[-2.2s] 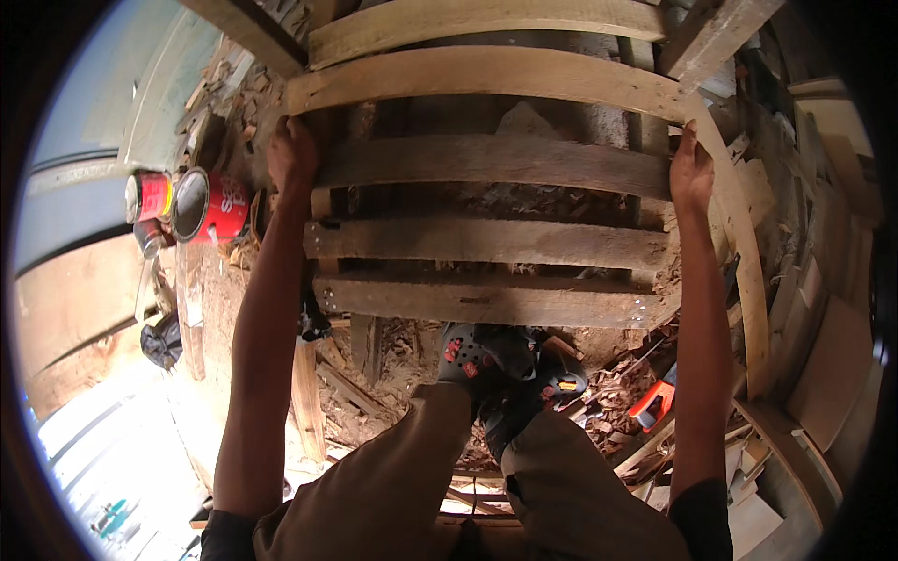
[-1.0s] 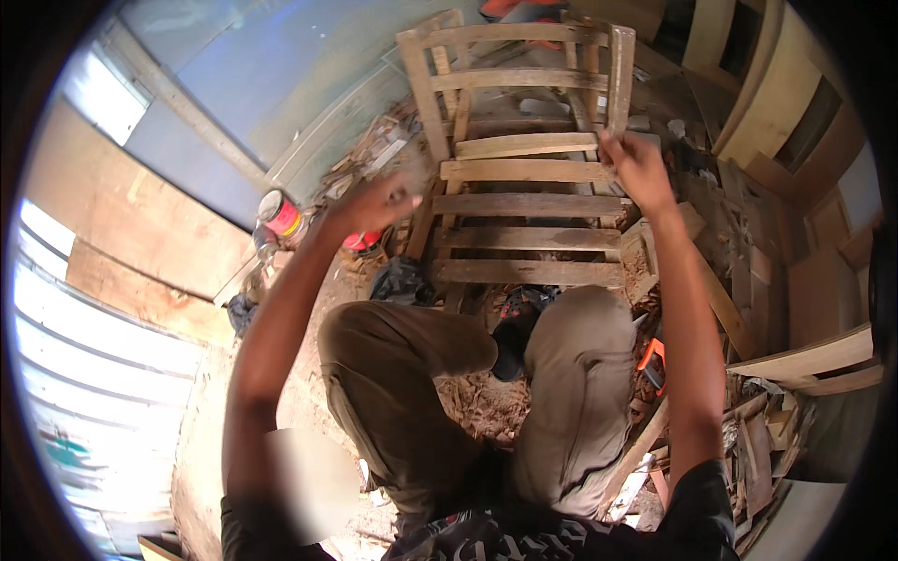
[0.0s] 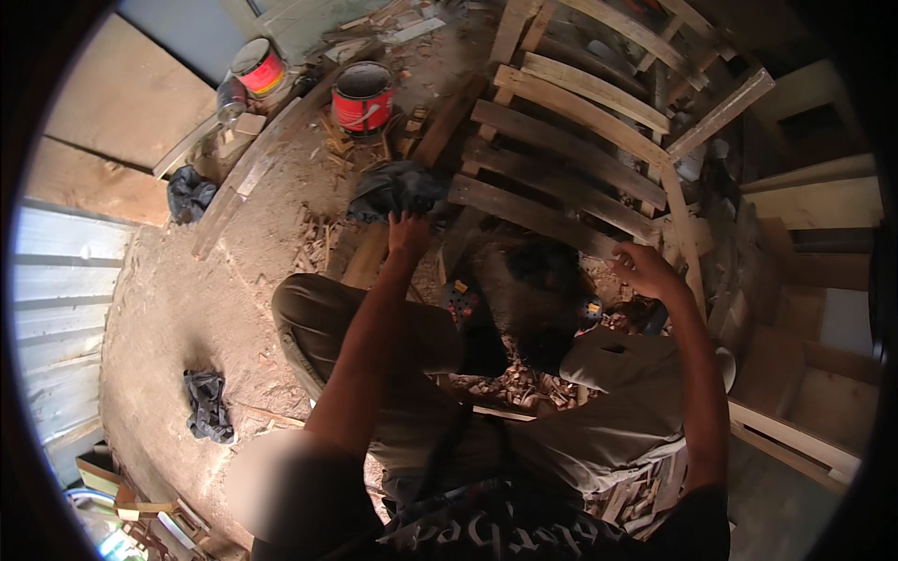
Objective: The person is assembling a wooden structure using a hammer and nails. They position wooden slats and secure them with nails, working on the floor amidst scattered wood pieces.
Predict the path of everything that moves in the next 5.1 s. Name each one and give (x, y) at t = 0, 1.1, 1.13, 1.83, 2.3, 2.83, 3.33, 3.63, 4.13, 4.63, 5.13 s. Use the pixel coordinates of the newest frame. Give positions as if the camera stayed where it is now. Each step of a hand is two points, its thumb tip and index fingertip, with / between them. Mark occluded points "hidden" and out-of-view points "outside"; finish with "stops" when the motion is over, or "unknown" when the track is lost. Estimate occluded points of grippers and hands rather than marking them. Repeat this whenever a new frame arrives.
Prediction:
black plastic bag of nails: (542, 268) (491, 286) (493, 287) (487, 292) (494, 286) (491, 268) (494, 269) (506, 265) (498, 253) stops
small metal nails: hidden hidden hidden hidden hidden hidden hidden hidden (525, 289) (562, 284) (667, 280)
left hand: (425, 233)/(423, 214) (463, 285)/(467, 279) (470, 291)/(474, 284) (465, 275)/(470, 255) (471, 280)/(466, 263) (456, 259)/(455, 244) (455, 257)/(453, 243) (485, 266)/(493, 250) (525, 290)/(533, 286) (567, 287)/(567, 282) (671, 275)/(673, 267)
right hand: (610, 265)/(618, 255) (482, 286)/(480, 281) (484, 291)/(482, 285) (502, 291)/(508, 276) (513, 275)/(520, 268) (519, 268)/(513, 267) (530, 266)/(524, 266) (525, 278)/(520, 282) (556, 283)/(548, 286) (569, 305)/(570, 310) (737, 332)/(735, 328)

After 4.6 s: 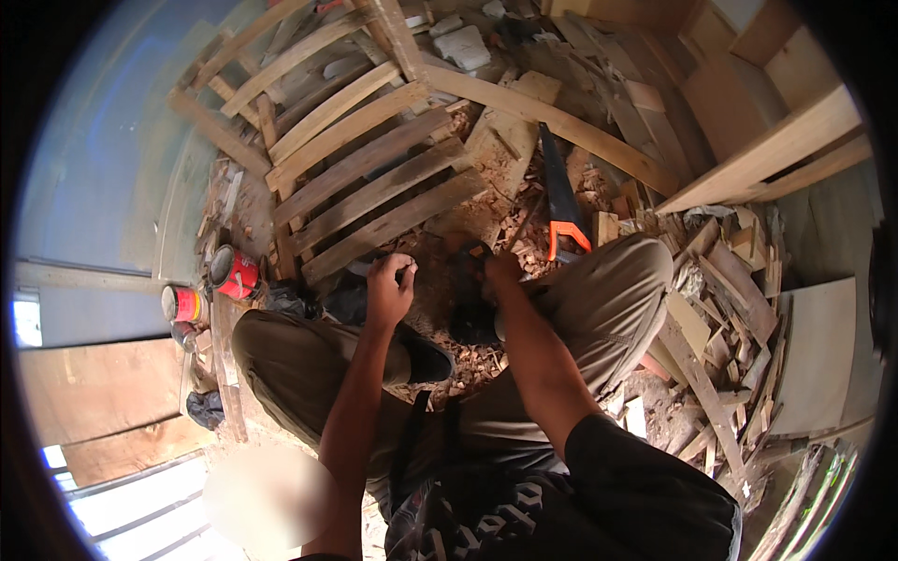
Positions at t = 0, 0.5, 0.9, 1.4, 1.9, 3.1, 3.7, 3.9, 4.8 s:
claw hammer with wooden handle: hidden hidden (615, 335) (532, 320) (522, 350) (357, 54) (329, 59) (337, 60) (401, 72)
small metal nails: (408, 268) (415, 195) (561, 271) (374, 268) (133, 175) hidden hidden hidden (440, 114)
left hand: (415, 266)/(411, 263) (408, 190)/(408, 181) (564, 281)/(567, 260) (377, 272)/(375, 257) (138, 184)/(149, 162) (404, 117)/(399, 113) (405, 116)/(401, 112) (407, 118)/(402, 114) (441, 116)/(439, 110)
right hand: (487, 259)/(500, 260) (556, 136)/(571, 131) (603, 287)/(601, 289) (536, 319)/(538, 298) (547, 318)/(557, 318) (468, 148)/(481, 147) (463, 148)/(476, 150) (461, 149)/(477, 152) (490, 138)/(494, 164)

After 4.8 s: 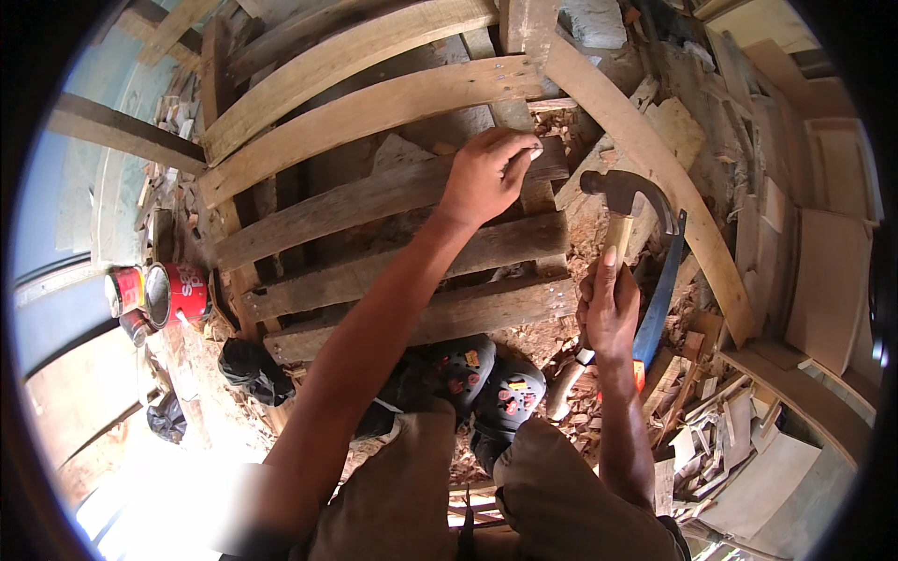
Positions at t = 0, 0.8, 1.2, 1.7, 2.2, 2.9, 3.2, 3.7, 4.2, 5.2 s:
claw hammer with wooden handle: (619, 227) (579, 198) (590, 203) (626, 224) (615, 302) (639, 348) outside outside hidden (581, 499)
left hand: (535, 153)/(536, 142) (535, 165)/(537, 153) (536, 164)/(536, 153) (528, 157)/(531, 150) (476, 136)/(452, 164) (474, 135)/(454, 163) (476, 133)/(452, 163) (477, 137)/(456, 162) stops
right hand: (610, 250)/(590, 281) (575, 236)/(588, 240) (584, 237)/(590, 250) (595, 245)/(600, 254) (579, 250)/(592, 238) (600, 253)/(592, 258) (576, 243)/(581, 253) (603, 257)/(590, 261) (601, 261)/(596, 259) (586, 240)/(586, 241)

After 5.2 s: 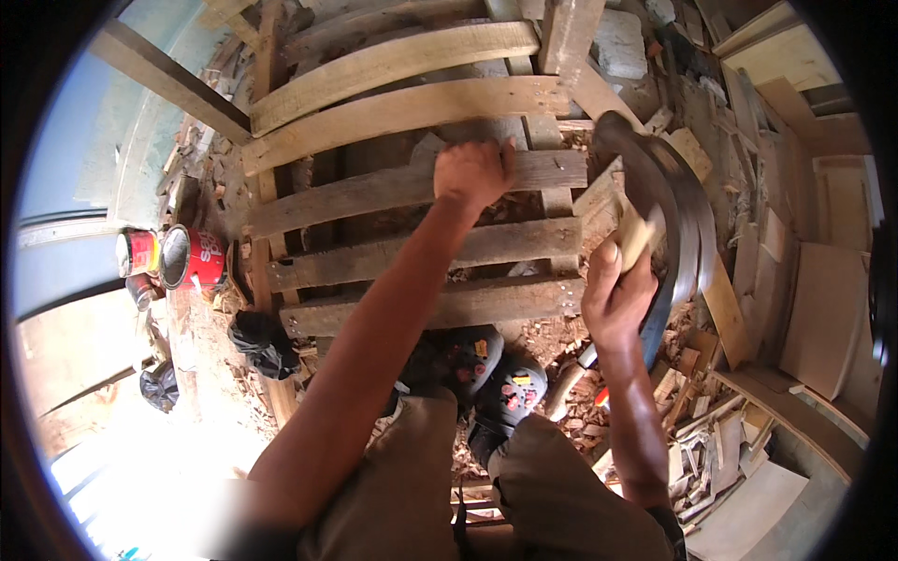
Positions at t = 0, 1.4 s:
claw hammer with wooden handle: (638, 227) (599, 221)
right hand: (597, 239)/(596, 243) (580, 243)/(582, 257)

